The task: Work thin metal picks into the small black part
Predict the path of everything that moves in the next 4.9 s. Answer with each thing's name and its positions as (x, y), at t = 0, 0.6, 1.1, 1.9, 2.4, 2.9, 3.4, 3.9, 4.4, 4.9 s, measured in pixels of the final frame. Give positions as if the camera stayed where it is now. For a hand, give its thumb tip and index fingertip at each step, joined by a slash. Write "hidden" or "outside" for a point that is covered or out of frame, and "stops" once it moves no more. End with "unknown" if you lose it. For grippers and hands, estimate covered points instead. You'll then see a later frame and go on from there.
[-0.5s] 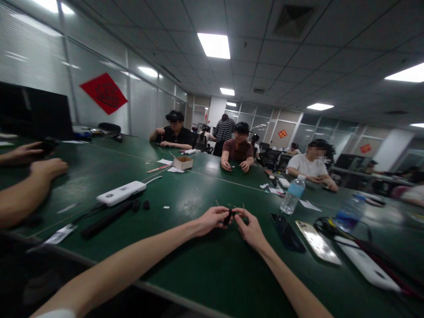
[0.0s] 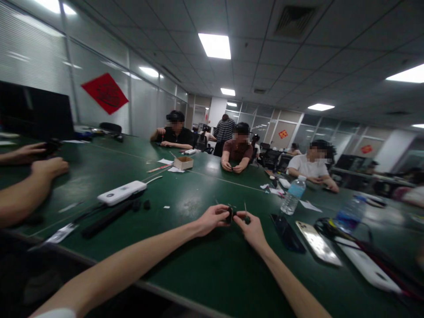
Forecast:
small screwdriver with dark green handle: (246, 217) (245, 218) (246, 217) (237, 225) (235, 226) (233, 229) (241, 220) (241, 220) (244, 219) (248, 218)
small black plastic part: (229, 215) (230, 215) (229, 219) (226, 221) (225, 222) (226, 224) (228, 223) (230, 222) (230, 222) (231, 219)
left hand: (229, 213)/(232, 210) (231, 217)/(233, 213) (230, 215)/(232, 215) (229, 214)/(230, 220) (229, 216)/(230, 221) (230, 217)/(230, 222) (230, 218)/(233, 224) (232, 223)/(237, 222) (232, 223)/(236, 222) (231, 219)/(233, 217)
right hand: (237, 217)/(236, 216) (236, 219)/(235, 218) (237, 217)/(236, 216) (235, 224)/(230, 217) (234, 226)/(228, 219) (236, 227)/(227, 221) (234, 226)/(236, 221) (237, 224)/(237, 220) (235, 225)/(235, 222) (237, 222)/(238, 215)

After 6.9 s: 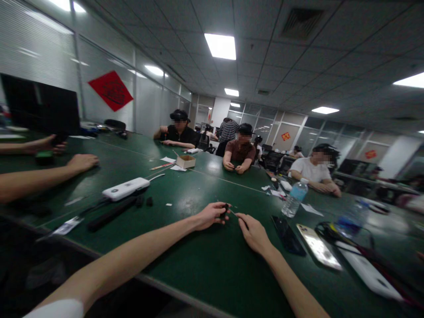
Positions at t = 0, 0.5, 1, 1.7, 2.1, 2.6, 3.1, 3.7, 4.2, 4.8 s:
small screwdriver with dark green handle: (240, 219) (240, 220) (239, 219) (236, 224) (233, 225) (239, 219) (237, 221) (237, 226) (237, 222) (234, 220)
small black plastic part: (225, 211) (224, 212) (225, 216) (224, 221) (226, 220) (223, 215) (223, 217) (222, 224) (221, 219) (220, 215)
left hand: (227, 209)/(231, 206) (227, 208)/(231, 207) (229, 213)/(233, 213) (227, 222)/(229, 227) (230, 219)/(231, 225) (227, 210)/(230, 212) (227, 215)/(230, 217) (226, 221)/(228, 226) (229, 213)/(228, 221) (226, 207)/(226, 216)
right hand: (242, 221)/(237, 214) (241, 223)/(237, 215) (242, 224)/(238, 216) (242, 230)/(238, 225) (236, 230)/(235, 227) (242, 221)/(240, 219) (240, 224)/(240, 224) (241, 229)/(241, 229) (240, 222)/(242, 226) (237, 222)/(239, 227)

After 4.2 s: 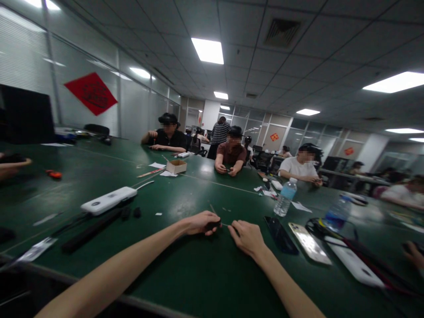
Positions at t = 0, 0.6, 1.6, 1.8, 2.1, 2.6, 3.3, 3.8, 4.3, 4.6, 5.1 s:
left hand: (222, 218)/(221, 227) (219, 212)/(219, 222) (220, 214)/(220, 225) (219, 212)/(219, 222) (222, 216)/(219, 225) (223, 225)/(221, 233) (219, 210)/(219, 222) (219, 211)/(219, 223) (218, 211)/(220, 223) (219, 211)/(220, 224) (223, 223)/(216, 232)
right hand: (233, 227)/(236, 230) (230, 227)/(232, 232) (232, 229)/(232, 231) (230, 228)/(232, 231) (231, 230)/(232, 233) (232, 236)/(231, 236) (231, 230)/(230, 228) (230, 230)/(227, 228) (230, 229)/(229, 233) (229, 229)/(229, 233) (229, 235)/(231, 241)

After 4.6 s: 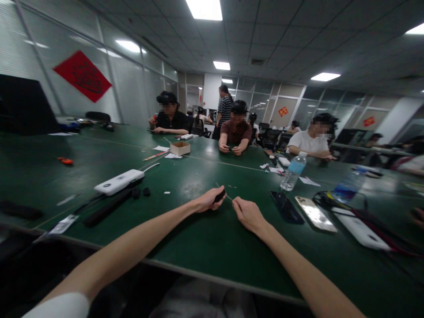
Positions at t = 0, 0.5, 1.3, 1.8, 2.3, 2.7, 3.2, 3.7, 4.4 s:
small screwdriver with dark green handle: (233, 201) (234, 206) (236, 211) (228, 212) (251, 195) (226, 207) (245, 197) stops
small black plastic part: (219, 196) (219, 202) (219, 207) (224, 200) (219, 190) (216, 189) (226, 192) (229, 197) (228, 199)
small black cover piece: hidden hidden hidden (222, 207) (222, 204) (229, 201) (237, 198) (235, 199) (232, 200)
left hand: (223, 187)/(225, 199) (228, 198)/(222, 206) (230, 204)/(222, 213) (231, 190)/(228, 201) (222, 181)/(222, 192) (217, 182)/(221, 190) (228, 191)/(230, 191) (233, 201)/(237, 198) (234, 206)/(239, 199)
right hand: (235, 203)/(235, 207) (235, 208)/(237, 214) (236, 212)/(240, 218) (229, 214)/(232, 218) (247, 196)/(250, 203) (228, 208)/(224, 203) (242, 201)/(239, 197) (237, 202)/(237, 199) (234, 205)/(238, 204)

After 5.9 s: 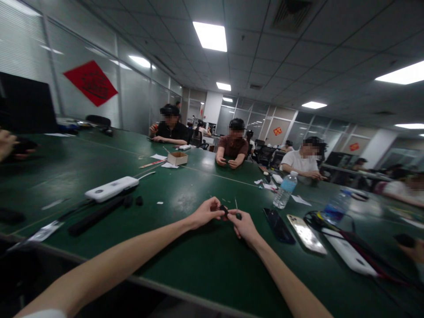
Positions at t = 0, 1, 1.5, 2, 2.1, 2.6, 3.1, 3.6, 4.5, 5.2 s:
small screwdriver with dark green handle: (238, 213) (233, 213) (233, 211) (234, 217) (235, 219) (236, 223) (247, 214) (230, 234) (236, 211) (236, 212)
small black plastic part: (223, 209) (219, 207) (217, 208) (217, 213) (218, 214) (222, 212) (216, 202) (216, 202) (223, 212) (223, 213)
small black cover piece: (226, 214) hidden hidden hidden hidden (221, 217) (229, 258) (226, 247) (227, 214) (226, 215)
left hand: (225, 212)/(221, 208) (219, 203)/(224, 200) (219, 205)/(224, 200) (220, 215)/(226, 210) (220, 217)/(227, 213) (225, 213)/(232, 210) (219, 198)/(221, 196) (218, 197)/(221, 199) (225, 215)/(226, 209) (224, 213)/(227, 209)
right hand: (230, 214)/(228, 214) (234, 217)/(230, 209) (235, 215)/(231, 209) (236, 221)/(231, 219) (236, 222)/(232, 220) (238, 224)/(237, 224) (240, 222)/(245, 224) (231, 248)/(229, 245) (231, 216)/(230, 214) (230, 214)/(230, 213)

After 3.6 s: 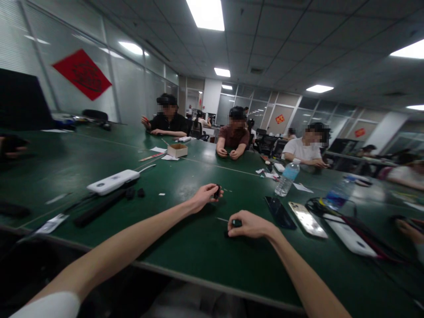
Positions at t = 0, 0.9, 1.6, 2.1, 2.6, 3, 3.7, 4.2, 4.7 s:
small screwdriver with dark green handle: (231, 222) (237, 200) (237, 200) (232, 207) (233, 203) (236, 202) (237, 201) (233, 203) (233, 203)
small black plastic part: (217, 192) (224, 201) (224, 202) (221, 207) (222, 204) (225, 203) (225, 205) (218, 196) (216, 196)
small black cover piece: (227, 234) (228, 203) (227, 204) hidden hidden hidden hidden hidden hidden
left hand: (219, 187)/(221, 189) (226, 204)/(227, 198) (225, 202)/(227, 199) (226, 202)/(228, 206) (225, 199)/(229, 207) (228, 205)/(231, 204) (227, 202)/(230, 204) (219, 189)/(221, 192) (219, 191)/(221, 189)
right hand: (232, 235)/(231, 232) (232, 204)/(231, 203) (231, 203)/(231, 202) (230, 211)/(225, 206) (229, 209)/(229, 204) (232, 205)/(231, 202) (233, 201)/(234, 201) (233, 206)/(230, 200) (232, 205)/(229, 200)

